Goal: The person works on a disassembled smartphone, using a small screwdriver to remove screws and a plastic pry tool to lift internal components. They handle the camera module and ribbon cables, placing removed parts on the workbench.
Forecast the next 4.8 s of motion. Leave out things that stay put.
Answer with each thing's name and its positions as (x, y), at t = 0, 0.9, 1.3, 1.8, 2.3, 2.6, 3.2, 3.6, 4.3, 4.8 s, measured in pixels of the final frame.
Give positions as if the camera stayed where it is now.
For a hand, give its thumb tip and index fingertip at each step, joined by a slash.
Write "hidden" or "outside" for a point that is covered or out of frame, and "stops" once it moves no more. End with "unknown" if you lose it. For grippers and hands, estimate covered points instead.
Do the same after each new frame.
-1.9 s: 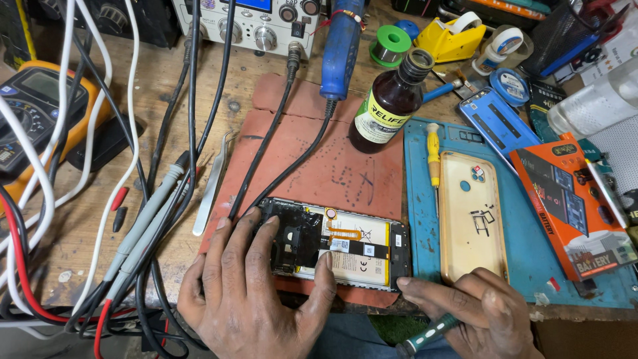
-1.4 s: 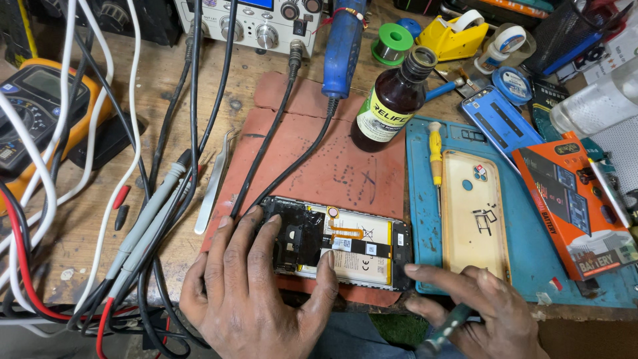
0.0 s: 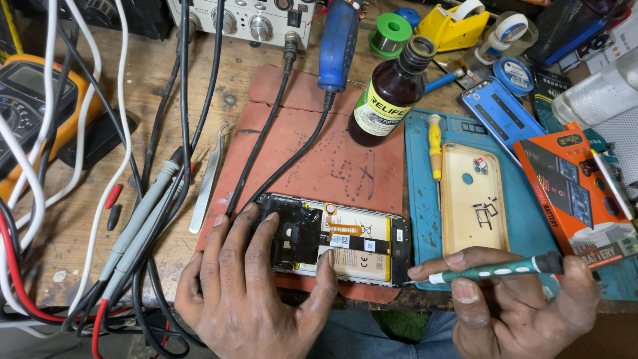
green precision screwdriver: (488, 270) (476, 270) (472, 269) (472, 264) (539, 218) (500, 236) (539, 258) (503, 270) (411, 208) (308, 195)
opened smartphone with exposed battery: (334, 240) (334, 240) (334, 240) (334, 240) (334, 240) (334, 240) (333, 238) (332, 238) (351, 237) (354, 237)
left hand: (322, 256)/(268, 221) (351, 265)/(276, 221) (350, 263)/(274, 218) (347, 262)/(274, 219) (347, 264)/(276, 221) (348, 263)/(266, 215) (341, 277)/(246, 212) (339, 277)/(245, 211) (350, 275)/(261, 207) (360, 275)/(273, 210)
right hand: (470, 286)/(576, 269) (498, 254)/(449, 214) (458, 283)/(495, 234) (455, 275)/(542, 235) (510, 227)/(583, 152) (482, 246)/(537, 169) (517, 259)/(569, 183) (499, 278)/(531, 202) (395, 228)/(427, 151) (308, 205)/(302, 130)

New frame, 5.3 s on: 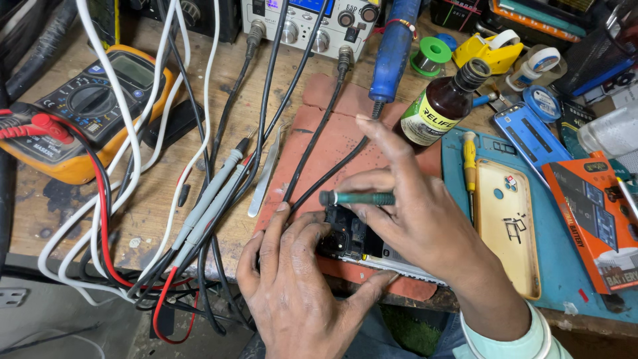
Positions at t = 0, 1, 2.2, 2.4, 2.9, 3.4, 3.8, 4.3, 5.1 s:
green precision screwdriver: (361, 198) (382, 164) (339, 161) (346, 163) (519, 168) (491, 329) (461, 314) (469, 335) (589, 318)
opened smartphone with exposed battery: (391, 237) (391, 237) (375, 235) (376, 238) (379, 238) (383, 239) (385, 243) (382, 241) (377, 240)
left hand: (388, 279)/(321, 224) (386, 278)/(322, 228) (373, 277)/(303, 230) (375, 279)/(304, 230) (379, 277)/(310, 231) (377, 276)/(310, 227) (375, 282)/(308, 232) (372, 280)/(307, 231) (361, 278)/(297, 227)
right hand: (357, 203)/(371, 126) (375, 182)/(414, 129) (329, 190)/(372, 113) (327, 191)/(375, 114) (469, 219)/(571, 149) (544, 274)/(583, 248) (522, 277)/(545, 258) (543, 286)/(549, 275) (602, 287)/(585, 297)

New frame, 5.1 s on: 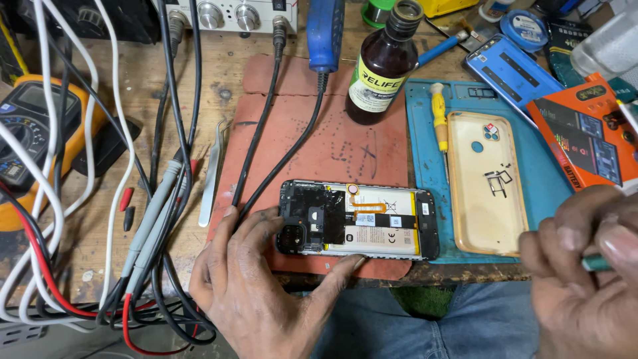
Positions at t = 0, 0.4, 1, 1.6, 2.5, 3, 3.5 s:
green precision screwdriver: (596, 262) (577, 154) (494, 169) (306, 146) (313, 143) (345, 67) (322, 123)
left hand: (351, 259)/(273, 222) (339, 254)/(258, 216) (343, 258)/(261, 217) (361, 254)/(278, 212) (364, 251)/(286, 209) stops
right hand: (608, 228)/(592, 240) (529, 152)/(580, 127) (508, 178)/(526, 101) (300, 172)/(301, 74) (302, 167)/(291, 66) (353, 101)/(331, 82) (322, 142)/(347, 56)

